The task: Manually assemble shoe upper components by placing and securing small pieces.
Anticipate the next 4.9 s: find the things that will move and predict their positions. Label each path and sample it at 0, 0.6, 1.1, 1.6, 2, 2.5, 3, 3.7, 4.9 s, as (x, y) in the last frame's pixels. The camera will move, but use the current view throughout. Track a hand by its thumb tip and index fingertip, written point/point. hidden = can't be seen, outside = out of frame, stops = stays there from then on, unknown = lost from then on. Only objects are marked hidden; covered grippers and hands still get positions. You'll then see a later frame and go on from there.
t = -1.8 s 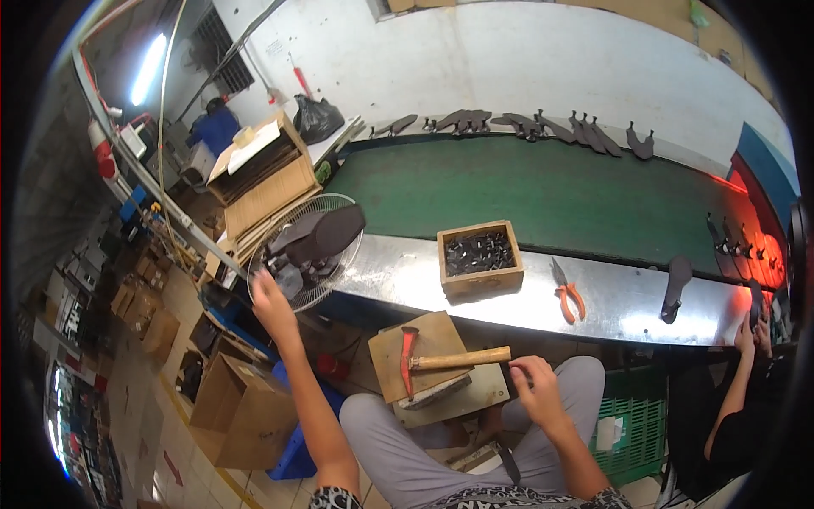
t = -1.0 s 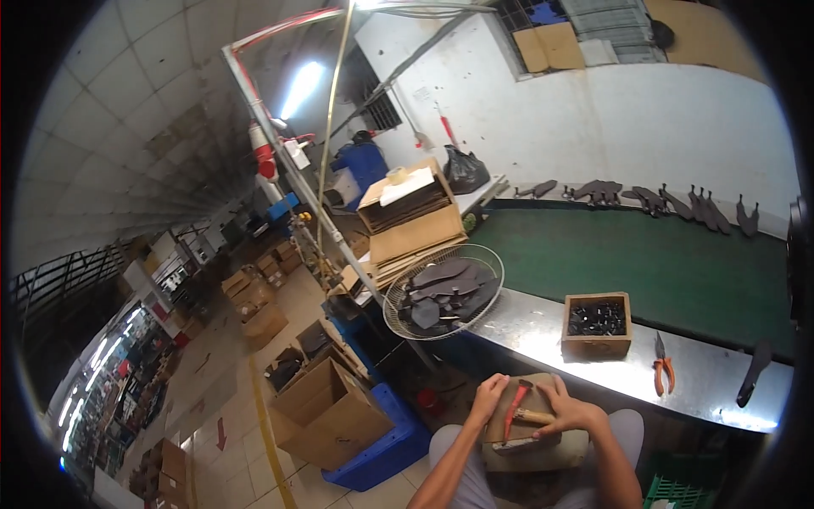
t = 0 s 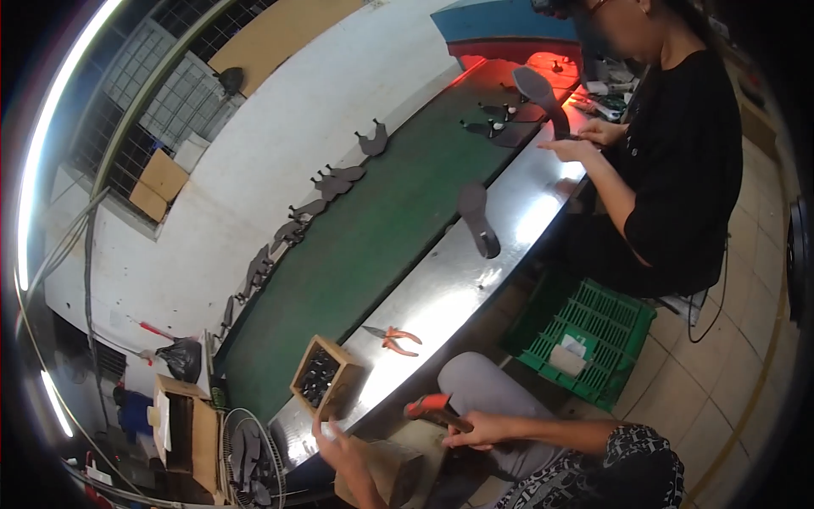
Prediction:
red-headed hammer with wooden handle: (445, 416) (474, 375) (477, 384) (479, 381) (480, 380) (474, 381) (341, 431) (348, 460) (345, 474)
dark heeled shoe sole: (478, 218) (471, 237) (338, 490) (367, 488) (367, 488) (367, 488) (367, 488) (367, 488) (423, 478)
small black heel tip: hidden hidden hidden hidden hidden hidden (334, 489) (356, 500) hidden
left hand: (336, 426)/(324, 421) (473, 263)/(468, 253) (304, 452)/(298, 441) (320, 417)/(310, 409) (315, 383)/(312, 380) (306, 379)/(304, 375) (326, 492)/(319, 485) (354, 499)/(336, 497) (367, 464)/(359, 464)
right hand: (444, 443)/(452, 441) (475, 391)/(488, 400) (478, 394)/(489, 403) (483, 391)/(493, 403) (481, 391)/(491, 402) (478, 399)/(484, 410) (350, 478)/(337, 465) (360, 502)/(355, 493) (361, 463)/(345, 465)

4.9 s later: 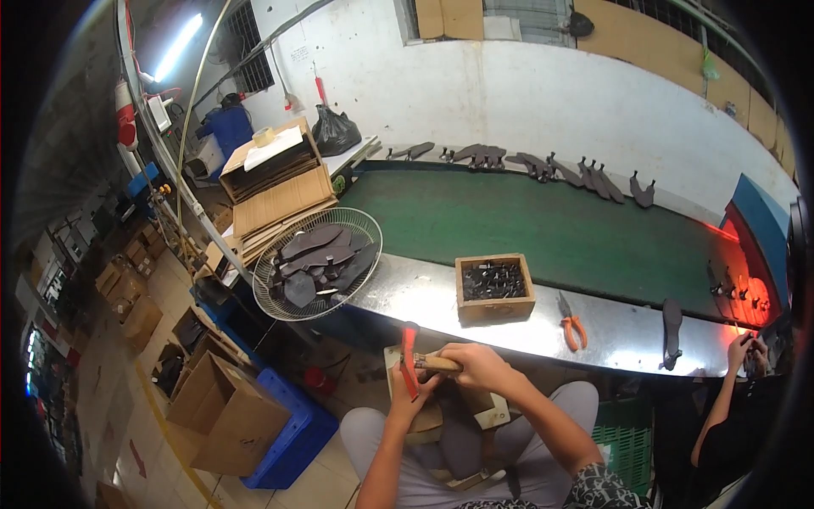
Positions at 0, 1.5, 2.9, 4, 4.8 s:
red-headed hammer with wooden handle: (427, 363) (505, 377) (454, 404) stops
dark heeled shoe sole: (457, 426) (458, 417) (484, 504) (462, 472) (605, 457)
left hand: (440, 373)/(431, 365) (451, 384)/(423, 344) (478, 456)/(484, 458) (490, 416)/(490, 409) (526, 419)/(524, 397)
right hand: (454, 370)/(440, 357) (492, 397)/(487, 369) (468, 429)/(458, 423) (523, 438)/(519, 417) (666, 364)/(679, 363)

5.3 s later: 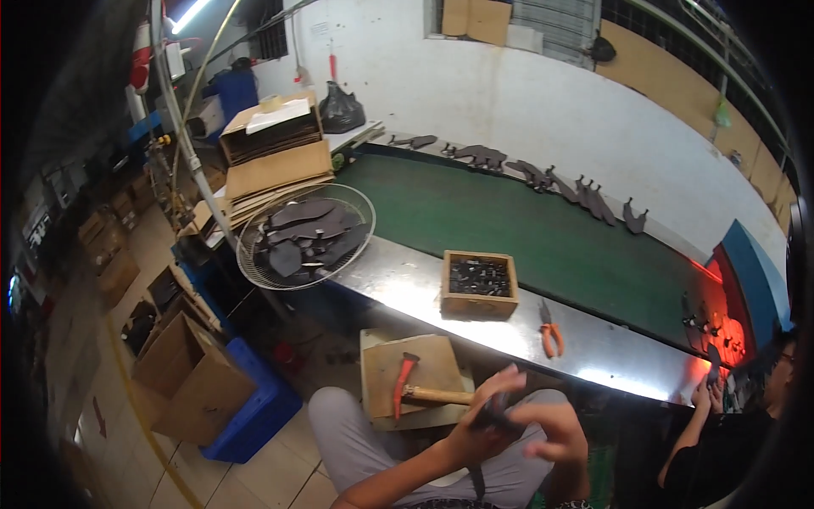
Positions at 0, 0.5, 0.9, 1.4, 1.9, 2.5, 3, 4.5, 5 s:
red-headed hammer with wooden handle: (426, 393) (437, 400) (565, 432) (574, 425) (565, 404) (542, 375) (535, 373) (415, 343) (413, 345)
dark heeled shoe sole: (496, 412) (408, 445) (422, 398) (427, 389) (427, 389) (427, 389) (427, 389) (429, 411) (429, 411)
small black heel tip: hidden hidden hidden hidden (472, 265) (486, 393) (468, 411) hidden hidden
left hand: (522, 425)/(519, 386) (414, 437)/(393, 396) (418, 337)/(397, 306) (476, 271)/(482, 273) (470, 271)/(478, 258) (471, 405)/(460, 374) (453, 422)/(453, 414) (414, 362)/(408, 350) (414, 357)/(409, 348)
right hand: (527, 433)/(521, 408) (455, 417)/(472, 394) (542, 441)/(541, 448) (556, 430)/(552, 446) (547, 408)/(540, 414) (502, 399)/(494, 374) (487, 416)/(481, 393) (425, 360)/(416, 343) (430, 358)/(422, 337)

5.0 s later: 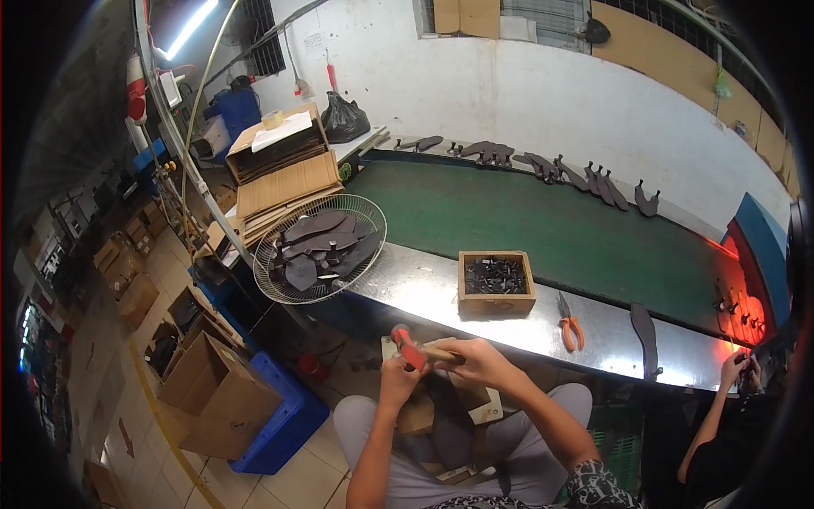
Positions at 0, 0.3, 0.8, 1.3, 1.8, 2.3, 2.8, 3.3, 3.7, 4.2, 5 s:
red-headed hammer with wooden handle: (426, 352) (455, 350) (452, 363) (459, 357) (469, 371) (499, 392) (441, 372) (461, 351) (445, 386) stops
dark heeled shoe sole: (448, 415) (447, 412) (447, 415) (446, 412) (448, 414) (449, 413) (448, 415) (437, 459) (447, 470) (466, 471) (605, 450)
left hand: (430, 363)/(424, 354) (432, 365)/(432, 353) (431, 364)/(429, 351) (435, 366)/(427, 346) (443, 378)/(424, 338) (447, 385)/(420, 336) (446, 382)/(420, 334) (443, 422)/(443, 410) (461, 456)/(467, 459) (468, 458)/(475, 462) (505, 418)/(506, 409)
right hand: (443, 364)/(434, 343) (466, 379)/(461, 351) (467, 390)/(464, 362) (470, 386)/(470, 360) (474, 395)/(474, 372) (481, 414)/(481, 388) (468, 403)/(467, 373) (474, 379)/(474, 352) (463, 421)/(453, 404) (456, 422)/(455, 410) (604, 450)/(606, 444)

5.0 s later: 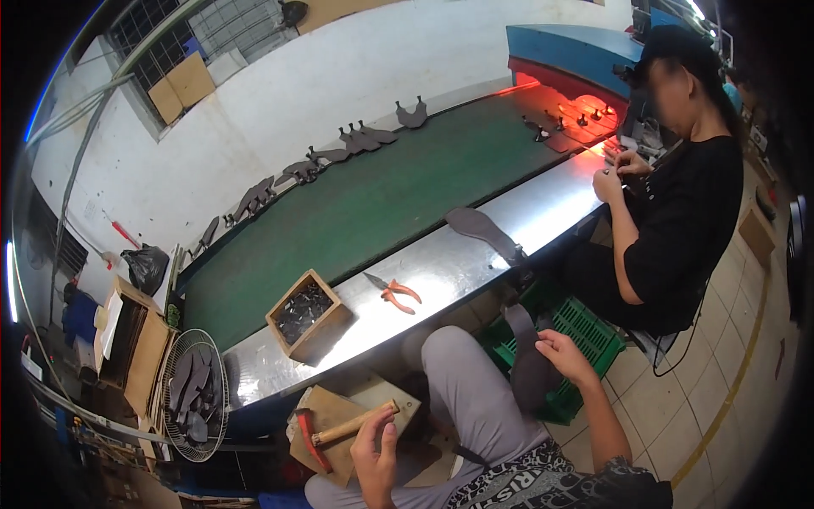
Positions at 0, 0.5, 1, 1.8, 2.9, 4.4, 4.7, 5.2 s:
red-headed hammer with wooden handle: (334, 433) (334, 433) (334, 433) (444, 353) (403, 341) (355, 409) (322, 391) (300, 411)
dark heeled shoe sole: (485, 234) (473, 239) (354, 483) (353, 448) (353, 448) (353, 448) (364, 440) (385, 439)
small black heel tip: hidden hidden hidden hidden (295, 336) (348, 443) (322, 420) hidden
left hand: (391, 424)/(390, 413) (371, 438)/(359, 428) (370, 477)/(327, 474) (286, 380)/(267, 373) (298, 336)/(294, 337) (334, 443)/(313, 434) (309, 418)/(297, 415) (328, 423)/(315, 421)
right hand: (540, 347)/(538, 340) (481, 243)/(485, 248) (350, 425)/(349, 410) (435, 373)/(437, 362) (395, 361)/(392, 362) (357, 447)/(356, 441) (328, 420)/(328, 416) (316, 418)/(310, 414)

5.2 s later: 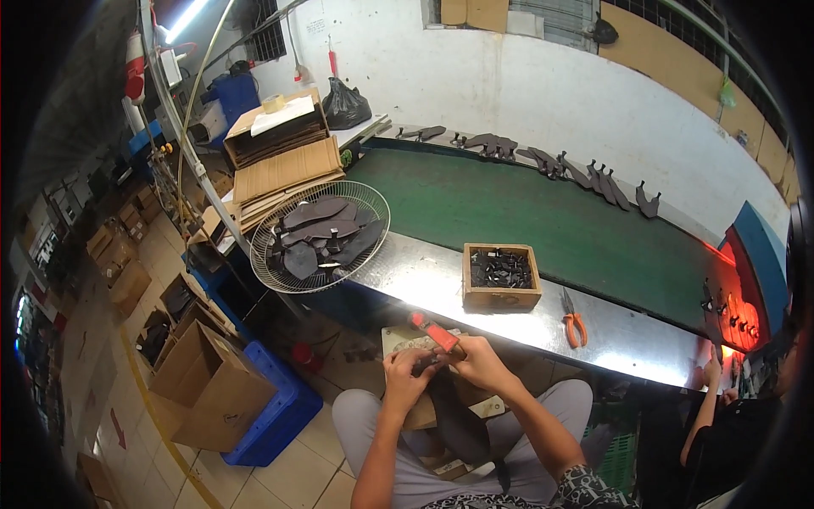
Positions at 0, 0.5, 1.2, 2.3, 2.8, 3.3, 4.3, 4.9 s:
red-headed hammer with wooden handle: (441, 341) (442, 349) (453, 361) (460, 373) (496, 365) (450, 384) stops
dark heeled shoe sole: (455, 415) (457, 417) (453, 415) (453, 413) (455, 410) (464, 480) (321, 219) (345, 221)
dark heeled shoe sole: hidden (661, 343) (661, 343) (661, 343) (661, 343) (661, 343) (672, 329) (602, 377)
left hand: (436, 366)/(428, 355) (438, 363)/(434, 348) (440, 364)/(437, 352) (448, 388)/(407, 332) (444, 375)/(436, 348) (470, 461)/(473, 457) (247, 232)/(235, 226) (556, 415)/(549, 360)
right hand: (442, 357)/(441, 348) (447, 363)/(446, 351) (464, 387)/(464, 360) (470, 398)/(474, 365) (487, 391)/(495, 359) (466, 395)/(454, 377) (641, 364)/(653, 358) (588, 381)/(589, 376)

